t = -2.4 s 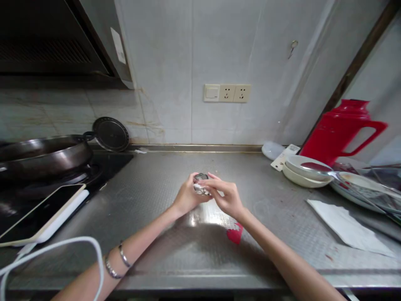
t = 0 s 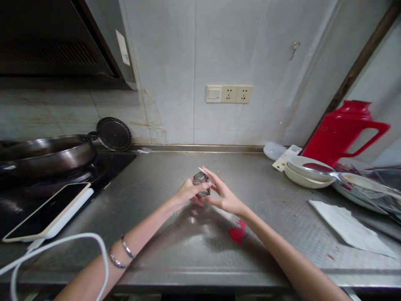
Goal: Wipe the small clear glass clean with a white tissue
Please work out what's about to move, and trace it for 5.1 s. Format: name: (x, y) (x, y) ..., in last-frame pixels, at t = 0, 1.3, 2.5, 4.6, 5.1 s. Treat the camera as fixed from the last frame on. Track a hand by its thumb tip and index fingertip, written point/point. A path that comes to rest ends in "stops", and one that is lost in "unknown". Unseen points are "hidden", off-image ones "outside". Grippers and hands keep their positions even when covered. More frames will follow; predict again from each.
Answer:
small clear glass: (201, 184) (204, 183) (208, 191) hidden (202, 181)
small folded white tissue: (201, 170) (209, 170) (203, 179) stops
left hand: (212, 184)/(211, 185) (216, 197)/(205, 172) (214, 203)/(209, 180) unknown
right hand: (205, 199)/(203, 170) (214, 177)/(206, 170) (213, 186)/(202, 178) stops

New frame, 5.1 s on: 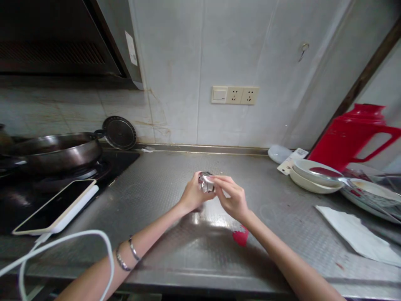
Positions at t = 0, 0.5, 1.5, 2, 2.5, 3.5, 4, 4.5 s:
small clear glass: (207, 182) (206, 183) (204, 182) (199, 181) (197, 181) (204, 191) (205, 186) (206, 192)
small folded white tissue: (207, 179) (213, 172) (197, 180) (197, 187) (205, 181) (203, 178) (193, 192) (211, 197)
left hand: (216, 194)/(205, 175) (221, 196)/(207, 176) (196, 170)/(207, 181) (194, 169)/(204, 177) (194, 168)/(205, 178) (199, 172)/(206, 191) (199, 176)/(205, 187) (206, 178)/(215, 189)
right hand: (217, 185)/(209, 180) (216, 178)/(211, 172) (209, 192)/(199, 180) (210, 199)/(198, 189) (220, 191)/(206, 182) (215, 189)/(203, 179) (206, 203)/(194, 196) (225, 211)/(210, 202)

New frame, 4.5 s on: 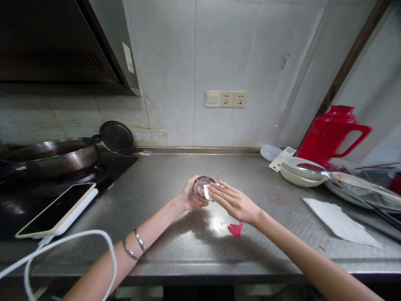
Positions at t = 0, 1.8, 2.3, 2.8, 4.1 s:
small folded white tissue: (207, 192) (199, 194) (211, 187) (216, 178) (211, 197)
left hand: (203, 176)/(211, 186) (205, 182)/(209, 189) (206, 182)/(211, 187) (203, 178)/(217, 184) (210, 185)/(214, 187)
right hand: (220, 204)/(207, 197) (211, 205)/(199, 197) (224, 201)/(211, 190) (221, 187)/(215, 178) (224, 211)/(211, 201)

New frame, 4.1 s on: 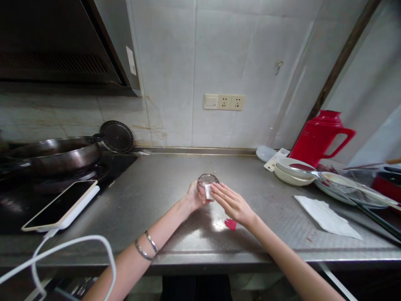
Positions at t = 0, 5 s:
small folded white tissue: (209, 191) (210, 170)
left hand: (208, 182)/(211, 184) (200, 174)/(213, 180)
right hand: (220, 204)/(208, 195) (218, 182)/(209, 171)

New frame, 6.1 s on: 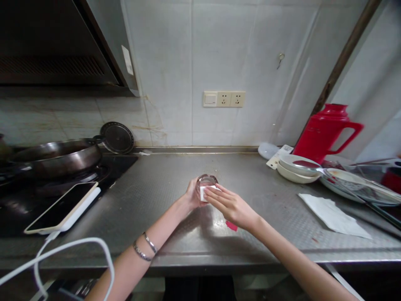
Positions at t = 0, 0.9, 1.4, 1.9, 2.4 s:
small clear glass: hidden (210, 191) (205, 183) (203, 179) (206, 177)
small folded white tissue: (204, 193) (207, 180) (209, 188) (221, 172) (213, 170)
right hand: (217, 205)/(203, 198) (223, 190)/(206, 184) (224, 201)/(208, 192) (228, 173)/(223, 171) (219, 169)/(215, 168)

